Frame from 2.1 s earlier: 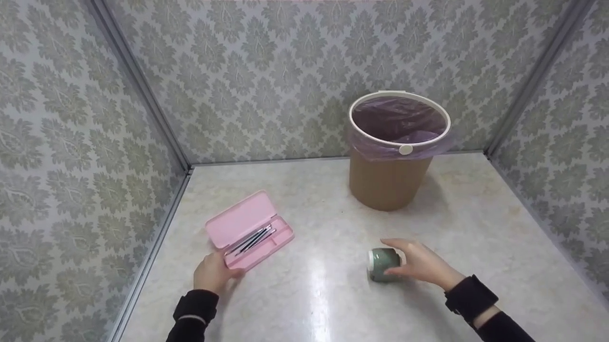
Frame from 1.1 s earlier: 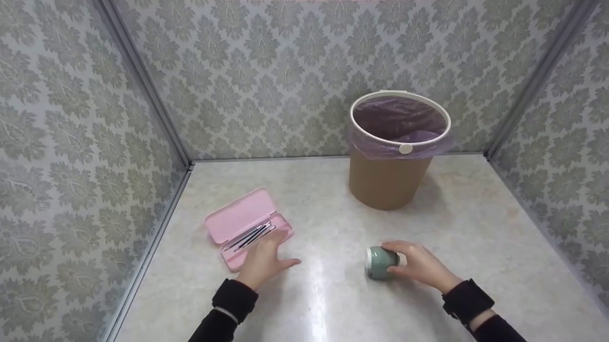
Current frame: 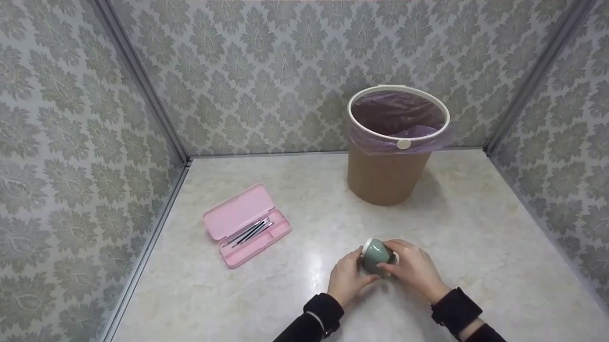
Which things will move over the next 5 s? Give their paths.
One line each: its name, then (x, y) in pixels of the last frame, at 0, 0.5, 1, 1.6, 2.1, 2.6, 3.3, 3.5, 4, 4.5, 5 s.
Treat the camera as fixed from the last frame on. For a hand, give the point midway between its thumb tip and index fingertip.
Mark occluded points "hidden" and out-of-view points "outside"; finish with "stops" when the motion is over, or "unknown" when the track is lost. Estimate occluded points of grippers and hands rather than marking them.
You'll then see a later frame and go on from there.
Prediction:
green pencil sharpener: (377, 256) (377, 255) (376, 255) (366, 256) (364, 254) (364, 254) (362, 256) (361, 256) (363, 256) (362, 259) (357, 260)
left hand: (365, 259) (368, 259) (368, 257) (358, 257) (354, 257) (354, 255) (348, 248) (353, 253) (359, 256) (357, 256) (347, 259)
right hand: (375, 252) (374, 254) (374, 254) (384, 254) (367, 256) (363, 256) (359, 259) (357, 262) (360, 263) (360, 268) (354, 262)

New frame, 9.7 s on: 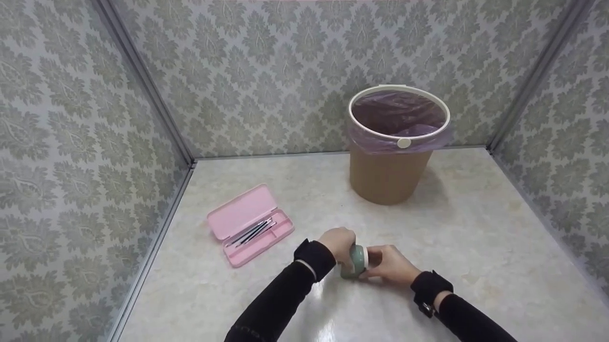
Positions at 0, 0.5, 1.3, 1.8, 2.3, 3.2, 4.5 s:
clear plastic shavings drawer: (368, 265) (368, 265) (377, 264) (398, 248) (425, 190) (433, 116) hidden
right hand: (351, 265) (352, 263) (375, 263) (398, 247) (428, 191) (426, 116) (397, 107)

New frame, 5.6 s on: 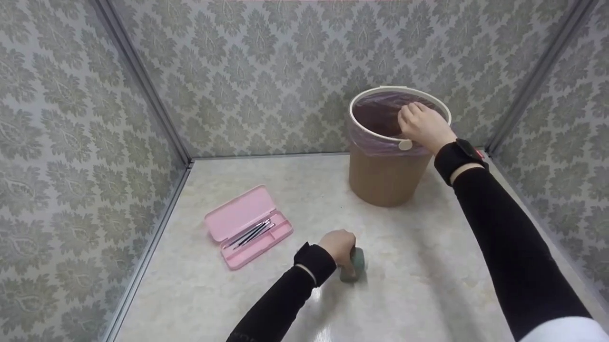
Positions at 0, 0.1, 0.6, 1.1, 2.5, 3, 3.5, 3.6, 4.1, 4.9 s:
clear plastic shavings drawer: hidden hidden (418, 125) (427, 120) (394, 249) (380, 270) (374, 269) (374, 269) (372, 268) (367, 269)
right hand: (399, 111) (402, 110) (413, 121) (416, 119) (396, 247) (381, 267) (372, 267) (371, 266) (367, 264) (354, 265)

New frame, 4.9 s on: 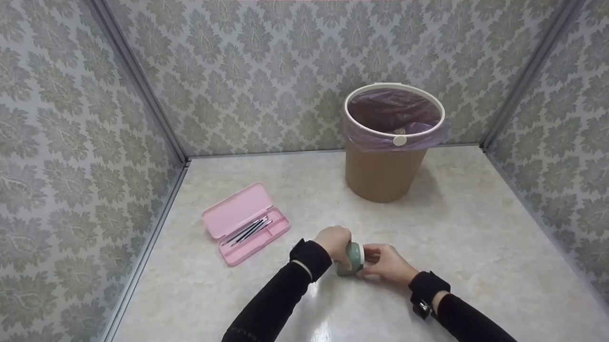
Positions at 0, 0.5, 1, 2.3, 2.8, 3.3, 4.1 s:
green pencil sharpener: (352, 257) (353, 258) (353, 258) (352, 257) (352, 257) (372, 241) (441, 211)
clear plastic shavings drawer: (364, 263) (364, 264) (364, 264) (366, 260) (367, 260) (392, 244) hidden
left hand: (341, 257) (341, 257) (341, 257) (342, 257) (342, 257) (327, 234) (295, 214)
right hand: (350, 259) (349, 261) (347, 262) (346, 257) (346, 258) (371, 242) (436, 217)

